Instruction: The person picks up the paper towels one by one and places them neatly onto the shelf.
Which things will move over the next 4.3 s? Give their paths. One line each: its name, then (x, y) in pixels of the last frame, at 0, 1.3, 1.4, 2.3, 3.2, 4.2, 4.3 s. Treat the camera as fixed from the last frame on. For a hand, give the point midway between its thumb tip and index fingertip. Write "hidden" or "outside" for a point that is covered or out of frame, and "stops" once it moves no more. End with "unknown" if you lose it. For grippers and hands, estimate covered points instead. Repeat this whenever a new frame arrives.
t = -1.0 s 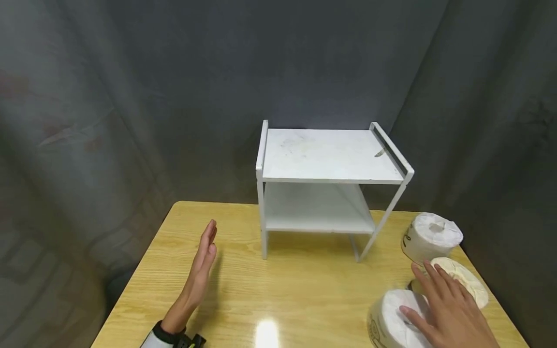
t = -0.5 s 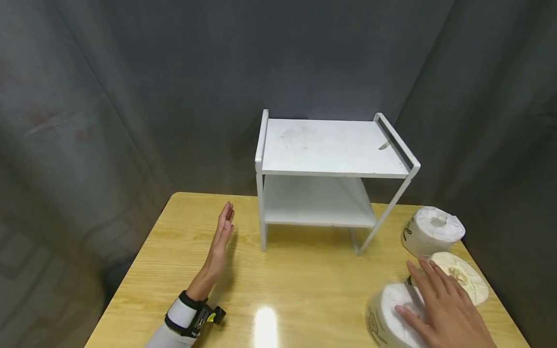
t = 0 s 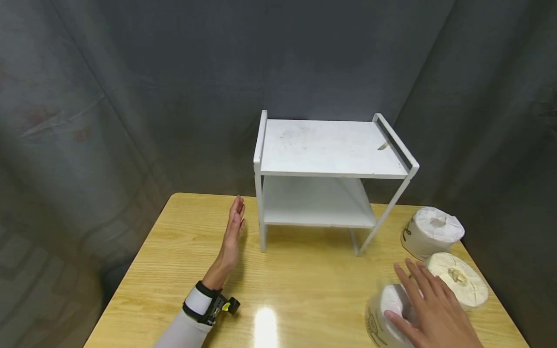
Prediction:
white wrapped paper roll with cartoon print: (395, 318) (395, 318) (395, 318) (395, 318) (392, 316) (393, 306) (392, 304)
left hand: (237, 205) (258, 194) stops
right hand: (395, 293) (379, 308) (379, 309) (380, 309) (377, 314) (383, 299) (384, 297)

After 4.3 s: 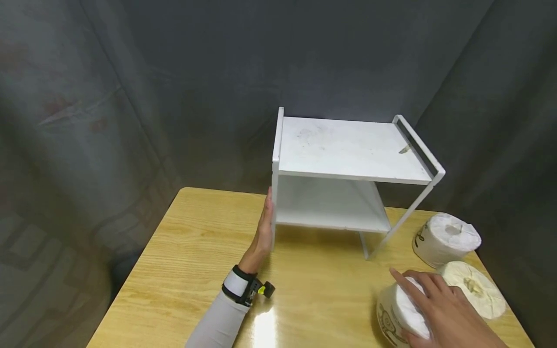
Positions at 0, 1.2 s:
white wrapped paper roll with cartoon print: (408, 312) (417, 294)
right hand: (400, 305) (409, 283)

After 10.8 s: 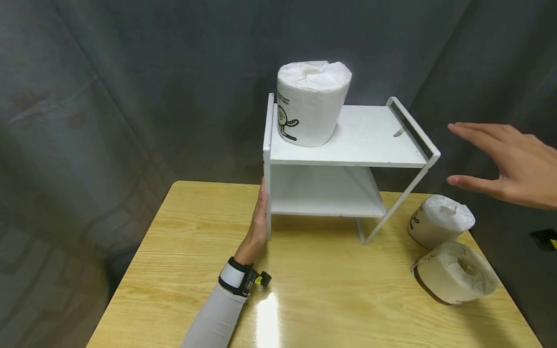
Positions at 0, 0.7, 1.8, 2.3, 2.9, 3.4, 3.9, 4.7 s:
cream wrapped paper roll with brown stripe: (454, 274) (454, 274) (454, 274) (454, 274) (454, 274) (454, 274) (447, 273) (444, 280)
right hand: (454, 148) (448, 203) (436, 245) (429, 256) (431, 261) (433, 260) (437, 262) (436, 272)

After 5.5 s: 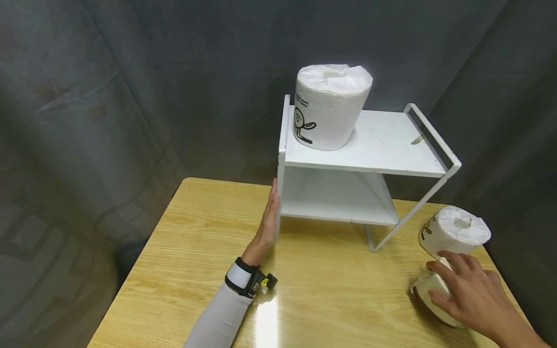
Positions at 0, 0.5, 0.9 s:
cream wrapped paper roll with brown stripe: (447, 293) (442, 284) (436, 278)
right hand: (437, 286) (427, 275) (421, 272)

